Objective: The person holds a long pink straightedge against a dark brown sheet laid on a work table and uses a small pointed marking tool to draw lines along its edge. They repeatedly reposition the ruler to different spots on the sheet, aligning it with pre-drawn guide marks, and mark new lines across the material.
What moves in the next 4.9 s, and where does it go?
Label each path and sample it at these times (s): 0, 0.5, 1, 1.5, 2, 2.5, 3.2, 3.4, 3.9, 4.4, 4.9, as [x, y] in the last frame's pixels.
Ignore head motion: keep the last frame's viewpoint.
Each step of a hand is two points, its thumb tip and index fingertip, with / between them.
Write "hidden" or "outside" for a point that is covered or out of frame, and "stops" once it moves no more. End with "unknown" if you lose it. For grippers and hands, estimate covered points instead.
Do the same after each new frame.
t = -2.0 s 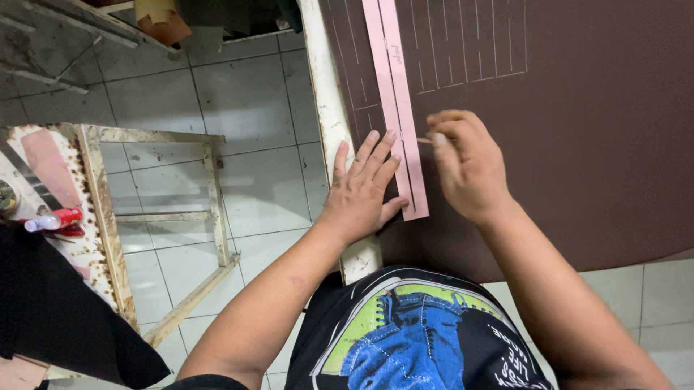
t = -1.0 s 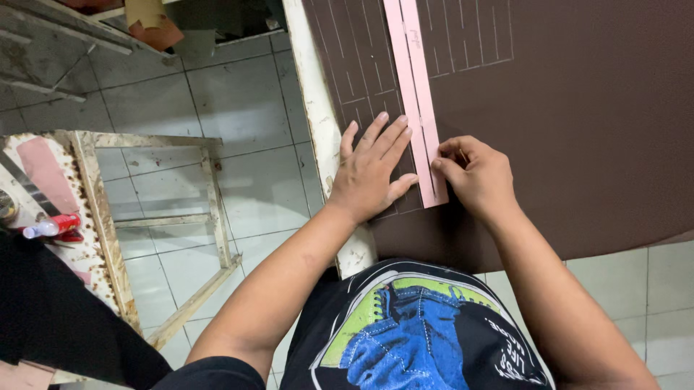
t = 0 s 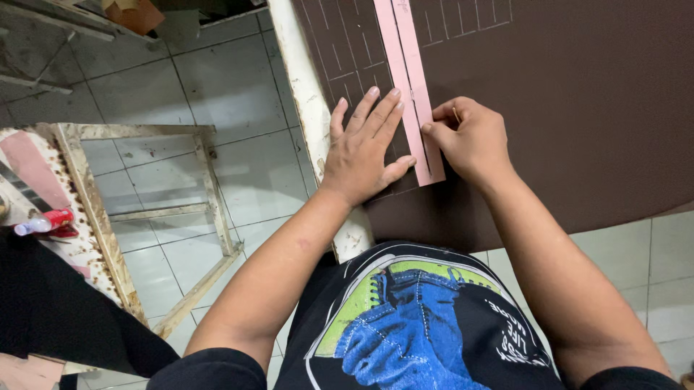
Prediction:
thin pointed marking tool: [455, 115] [455, 121] [450, 125] [447, 130] [462, 157] [454, 180] [444, 70] [446, 71] [458, 164] [447, 76] [441, 93]
left hand: [412, 163]/[399, 106] [412, 164]/[400, 107] [413, 167]/[408, 119] [411, 166]/[405, 119] [410, 164]/[406, 118] [409, 164]/[405, 118] [411, 163]/[417, 112] [412, 162]/[417, 116] [423, 192]/[411, 125] [423, 190]/[419, 128] [421, 190]/[420, 125]
right hand: [428, 123]/[436, 115] [428, 127]/[433, 117] [426, 127]/[433, 116] [424, 129]/[429, 119] [442, 159]/[444, 149] [438, 185]/[435, 164] [451, 75]/[444, 64] [455, 77]/[447, 67] [447, 171]/[446, 158] [450, 80]/[443, 65] [440, 95]/[434, 89]

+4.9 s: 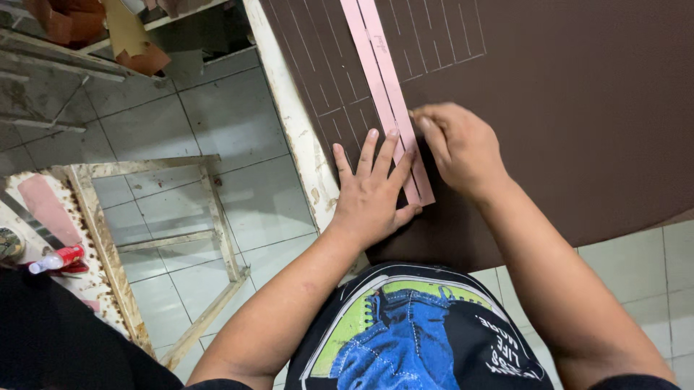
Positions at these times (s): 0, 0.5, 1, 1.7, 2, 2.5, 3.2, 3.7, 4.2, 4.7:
long pink slotted straightedge: [386, 88] [386, 89] [388, 91] [390, 91] [390, 90] [390, 88] [387, 88] [388, 87] [442, 73] [417, 81]
thin pointed marking tool: [427, 119] [454, 212] [440, 207] [427, 156] [421, 147] [437, 199] [411, 115] [439, 137] [480, 144] [471, 149]
left hand: [416, 212]/[410, 149] [412, 201]/[410, 150] [412, 199]/[398, 149] [410, 200]/[402, 157] [410, 199]/[402, 158] [415, 200]/[403, 155] [411, 200]/[403, 153] [413, 203]/[401, 153] [411, 201]/[395, 142] [427, 186]/[415, 133]
right hand: [426, 122]/[421, 116] [451, 215]/[448, 209] [435, 215]/[431, 205] [425, 163]/[419, 149] [418, 153]/[414, 143] [433, 199]/[431, 192] [409, 118]/[405, 106] [439, 134]/[431, 131] [456, 154]/[467, 142] [445, 158]/[451, 144]

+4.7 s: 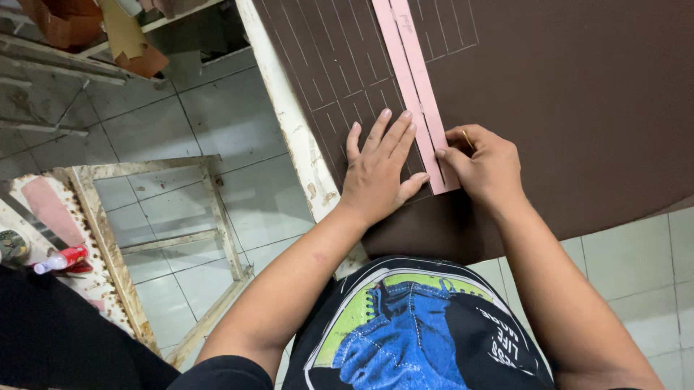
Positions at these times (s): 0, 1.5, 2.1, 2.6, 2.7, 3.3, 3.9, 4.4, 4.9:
thin pointed marking tool: [468, 141] [457, 153] [454, 152] [461, 111] [468, 122] [454, 89] [456, 77] [444, 82] [475, 192]
right hand: [443, 151]/[448, 137] [438, 155]/[440, 134] [439, 154]/[439, 134] [468, 117]/[458, 114] [476, 95]/[465, 103] [454, 78]/[445, 80] [457, 78]/[451, 73] [441, 81]/[438, 74] [470, 192]/[469, 187]

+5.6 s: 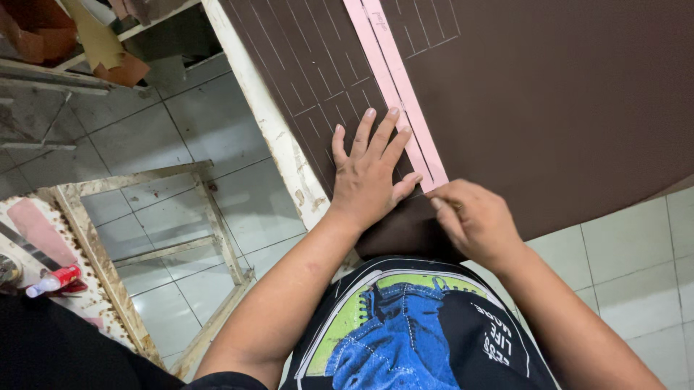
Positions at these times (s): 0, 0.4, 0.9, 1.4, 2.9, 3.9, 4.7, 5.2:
long pink slotted straightedge: [391, 71] [390, 71] [392, 71] [391, 71] [391, 65] [411, 50] stops
thin pointed marking tool: [445, 200] [432, 129] [452, 193] [430, 84] [447, 145] [469, 113] [465, 121] [459, 125]
left hand: [417, 180]/[407, 132] [416, 181]/[406, 136] [419, 180]/[407, 134] [417, 182]/[407, 136] [414, 179]/[401, 123] [429, 155]/[416, 105] stops
right hand: [434, 201]/[433, 195] [431, 132]/[426, 123] [446, 192]/[446, 186] [434, 88]/[425, 78] [430, 145]/[436, 141] [446, 126]/[450, 110] [442, 134]/[448, 108] [442, 133]/[446, 109]

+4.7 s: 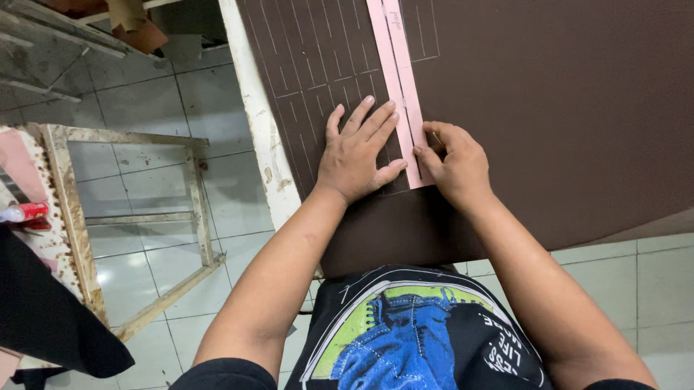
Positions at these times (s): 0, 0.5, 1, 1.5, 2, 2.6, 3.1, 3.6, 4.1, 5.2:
thin pointed marking tool: [438, 139] [433, 142] [430, 142] [428, 144] [441, 165] [444, 164] [441, 87] [434, 79] [452, 193] [422, 88]
left hand: [403, 166]/[394, 115] [402, 162]/[395, 115] [403, 164]/[395, 116] [402, 164]/[394, 116] [401, 162]/[394, 117] [404, 161]/[401, 116] [404, 161]/[402, 117] [405, 162]/[411, 127] [406, 161]/[412, 125] [408, 163]/[401, 115]
right hand: [416, 147]/[425, 125] [416, 146]/[423, 125] [418, 148]/[423, 127] [418, 150]/[422, 130] [426, 187]/[430, 148] [434, 181]/[433, 153] [444, 93]/[440, 79] [433, 83]/[429, 72] [447, 197]/[445, 189] [422, 94]/[417, 82]

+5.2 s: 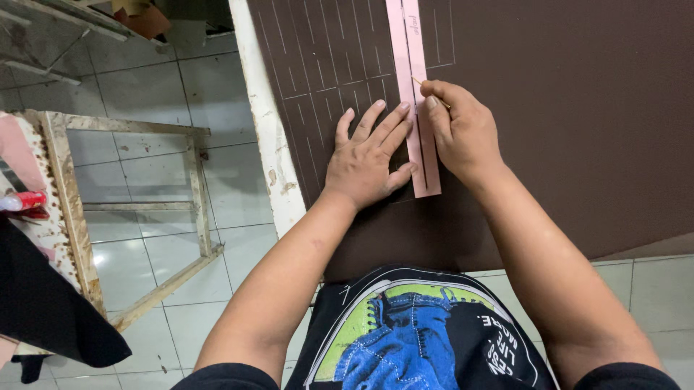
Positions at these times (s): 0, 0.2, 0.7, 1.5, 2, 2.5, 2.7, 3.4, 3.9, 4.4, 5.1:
long pink slotted straightedge: [411, 76] [412, 75] [412, 74] [407, 69] [445, 61] [436, 65] [436, 68] stops
thin pointed marking tool: [433, 94] [431, 100] [435, 128] [446, 156] [482, 143] [470, 143] [475, 143] [465, 145] [461, 149] stops
left hand: [414, 169]/[410, 119] [414, 170]/[410, 119] [413, 170]/[410, 120] [410, 166]/[405, 118] [432, 162]/[428, 106] [429, 163]/[426, 111] [427, 157]/[428, 111] [432, 164]/[427, 112] stops
right hand: [433, 100]/[428, 87] [426, 101]/[425, 92] [434, 133]/[433, 127] [433, 149]/[435, 146] [459, 145]/[463, 135] [452, 146]/[460, 129] [452, 147]/[463, 140] [448, 150]/[456, 129] [447, 149]/[452, 132] stops

